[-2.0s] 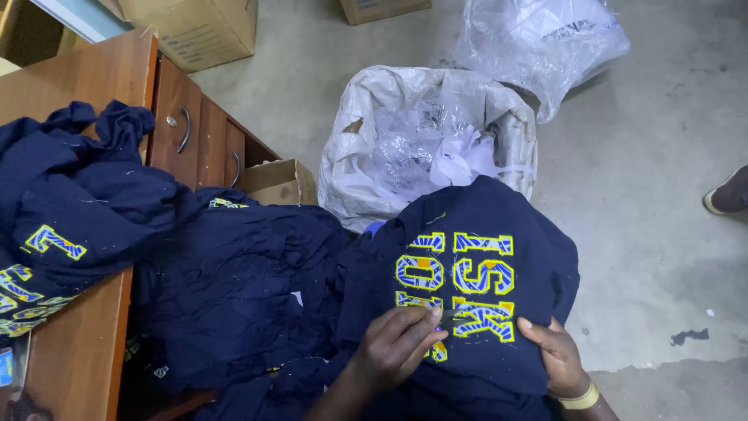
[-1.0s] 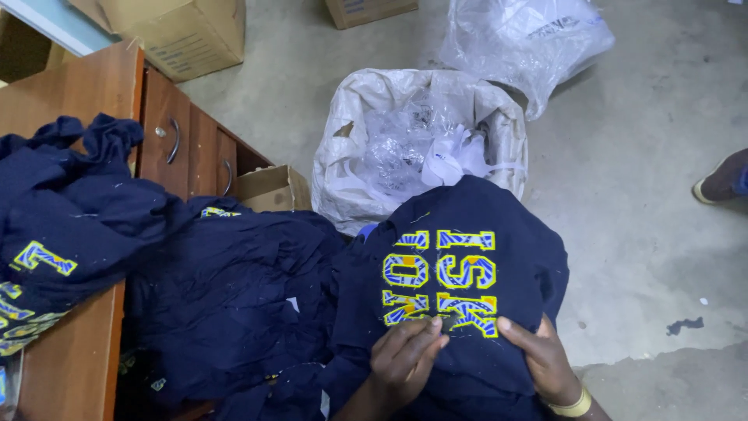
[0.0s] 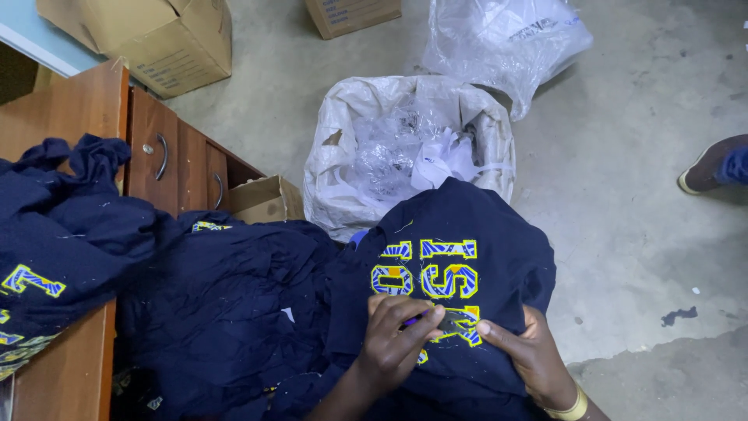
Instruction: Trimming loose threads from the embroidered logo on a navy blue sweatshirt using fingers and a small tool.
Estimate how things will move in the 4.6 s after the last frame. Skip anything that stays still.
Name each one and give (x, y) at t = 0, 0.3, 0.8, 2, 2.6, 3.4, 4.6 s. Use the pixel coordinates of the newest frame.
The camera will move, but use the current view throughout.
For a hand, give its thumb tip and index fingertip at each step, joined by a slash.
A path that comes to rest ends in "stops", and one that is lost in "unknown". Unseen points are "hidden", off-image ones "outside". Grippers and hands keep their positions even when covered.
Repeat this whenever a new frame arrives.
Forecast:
small purple thread snips: (435, 317) (433, 323) (433, 329) (436, 321) (439, 319) (456, 343) (451, 336)
left hand: (440, 323)/(440, 311) (426, 326)/(438, 314) (439, 331)/(439, 318) (445, 326)/(444, 312) (452, 327)/(451, 315) (459, 352)/(449, 331) (454, 341)/(449, 325)
right hand: (477, 323)/(467, 302) (476, 325)/(465, 303) (480, 323)/(468, 306) (488, 319)/(475, 306) (491, 308)/(478, 295) (498, 305)/(491, 309) (495, 309)/(478, 295)

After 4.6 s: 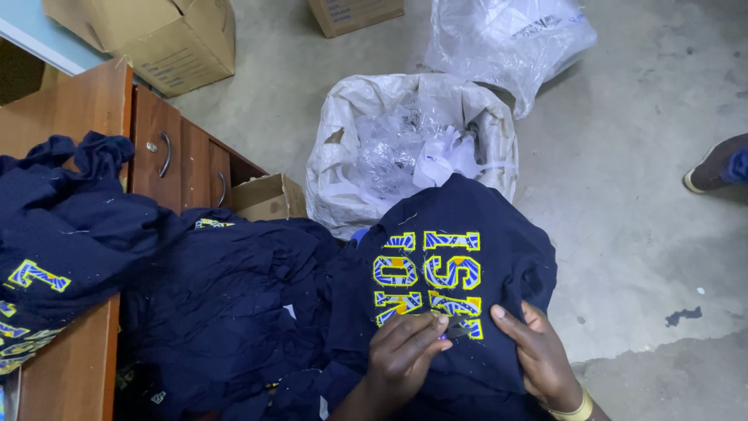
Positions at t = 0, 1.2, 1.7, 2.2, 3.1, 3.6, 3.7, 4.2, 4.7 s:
small purple thread snips: (448, 333) (449, 321) (445, 327) (445, 325) (466, 332) (426, 317) (433, 322) (429, 301) (429, 302)
left hand: (451, 338)/(445, 322) (451, 329)/(456, 321) (451, 333)/(450, 321) (453, 331)/(449, 318) (473, 342)/(464, 327) (429, 326)/(421, 311) (437, 335)/(432, 319) (423, 312)/(439, 296) (423, 310)/(439, 295)
right hand: (492, 307)/(475, 293) (490, 309)/(481, 291) (485, 311)/(476, 303) (488, 312)/(478, 295) (498, 314)/(497, 297) (566, 298)/(519, 266) (539, 314)/(521, 282) (490, 309)/(488, 281) (488, 314)/(490, 281)

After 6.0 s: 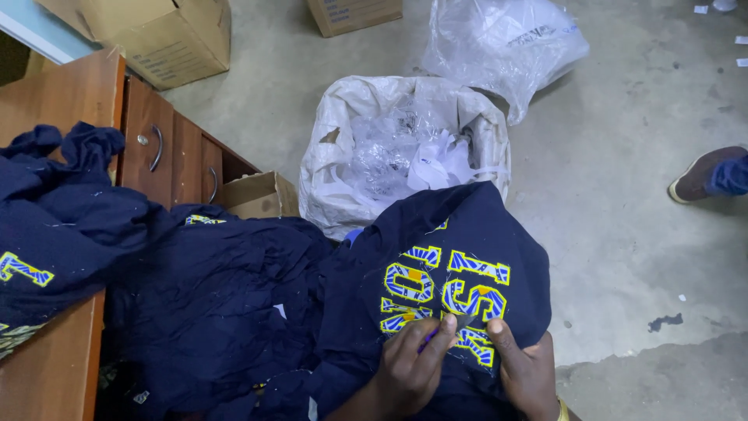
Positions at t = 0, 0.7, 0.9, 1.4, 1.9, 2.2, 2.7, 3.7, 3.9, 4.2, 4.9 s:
small purple thread snips: (445, 332) (422, 334) (421, 326) (414, 334) (427, 336) (426, 339) (421, 335) (433, 331) (434, 333) (429, 330) (428, 335)
left hand: (450, 332)/(452, 320) (442, 342)/(437, 317) (434, 336)/(435, 318) (426, 332)/(409, 310) (445, 337)/(419, 314) (442, 337)/(419, 318) (430, 328)/(421, 313) (439, 337)/(428, 317) (439, 339)/(429, 320) (433, 332)/(426, 317) (432, 342)/(432, 326)
right hand: (494, 318)/(494, 295) (493, 319)/(490, 286) (496, 314)/(484, 297) (502, 352)/(495, 328) (488, 344)/(482, 322) (486, 340)/(481, 315) (486, 336)/(471, 314) (479, 331)/(486, 305) (476, 332)/(477, 303) (474, 334)/(476, 305) (485, 324)/(486, 295)

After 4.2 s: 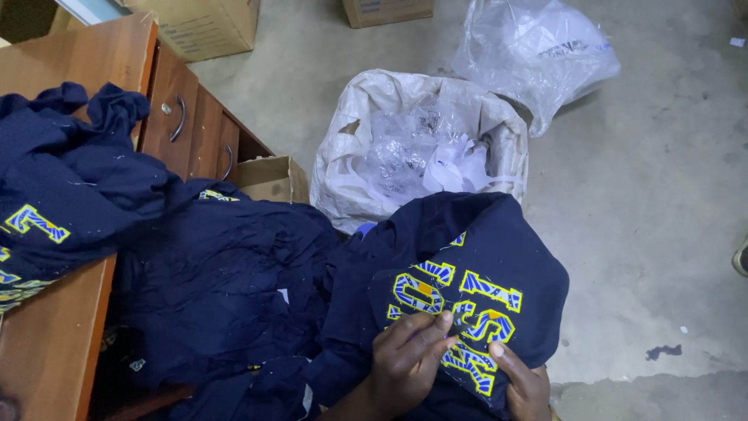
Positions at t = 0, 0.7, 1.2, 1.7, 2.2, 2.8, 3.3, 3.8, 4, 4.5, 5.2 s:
navy sweatshirt with embroidered logo: (443, 312) (449, 307) (447, 306) (448, 308) (447, 306) (448, 304) (452, 300) (455, 303) stops
small purple thread snips: (450, 331) (447, 336) (443, 331) (442, 334) (436, 326) (438, 331) (440, 359) (449, 354) (452, 348) (449, 346) (477, 354)
left hand: (453, 334)/(449, 317) (450, 343)/(453, 327) (442, 338)/(447, 323) (436, 339)/(445, 325) (436, 335)/(441, 318) (435, 338)/(441, 316) (451, 357)/(436, 338) (459, 352)/(443, 334) (459, 353)/(445, 337) (457, 348)/(442, 332) (480, 356)/(474, 334)
right hand: (492, 340)/(494, 312) (502, 332)/(504, 303) (504, 336)/(499, 316) (512, 328)/(492, 314) (516, 351)/(502, 328) (514, 326)/(498, 317) (520, 313)/(496, 309) (521, 318)/(495, 308) (523, 315)/(492, 308) (523, 319)/(501, 317) (519, 328)/(525, 291)

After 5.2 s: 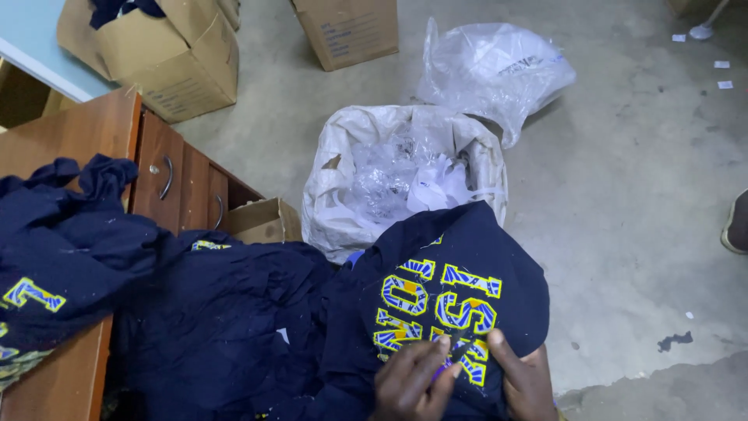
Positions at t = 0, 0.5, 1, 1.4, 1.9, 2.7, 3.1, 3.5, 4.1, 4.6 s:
small purple thread snips: (451, 360) (446, 357) (451, 355) (439, 337) (441, 330) (434, 325) (438, 322) (437, 324) (448, 327) (453, 327)
left hand: (455, 362)/(446, 342) (458, 352)/(438, 338) (455, 353)/(447, 342) (441, 338)/(445, 325) (441, 333)/(446, 320) (437, 329)/(437, 311) (438, 328)/(445, 314) (428, 324)/(445, 320) (445, 335)/(451, 320) (449, 329)/(460, 319)
right hand: (491, 331)/(497, 295) (491, 333)/(496, 304) (479, 340)/(484, 310) (471, 349)/(481, 309) (468, 353)/(480, 312) (465, 350)/(490, 311) (463, 351)/(477, 306) (464, 354)/(480, 314) (491, 319)/(485, 287) (487, 332)/(478, 296)

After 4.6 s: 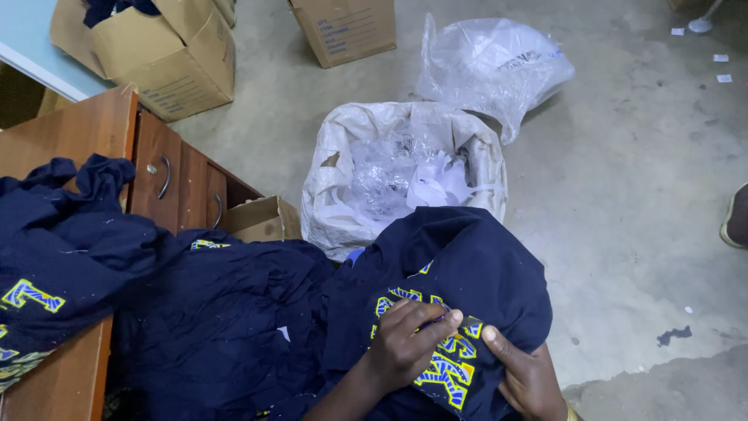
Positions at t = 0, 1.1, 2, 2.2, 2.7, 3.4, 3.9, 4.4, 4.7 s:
small purple thread snips: (453, 324) (422, 315) (413, 320) (417, 319) (401, 309) (394, 328) (417, 364) (397, 331) (406, 334)
left hand: (449, 325)/(460, 316) (428, 321)/(424, 301) (414, 327)/(416, 313) (415, 323)/(419, 313) (399, 320)/(399, 299) (399, 335)/(395, 315) (427, 367)/(422, 345) (415, 336)/(406, 320) (421, 338)/(416, 324)
right hand: (487, 329)/(478, 294) (494, 340)/(468, 315) (470, 362)/(460, 323) (468, 361)/(462, 326) (473, 346)/(469, 319) (468, 347)/(463, 328) (484, 347)/(469, 333) (472, 345)/(465, 317) (469, 344)/(464, 312)

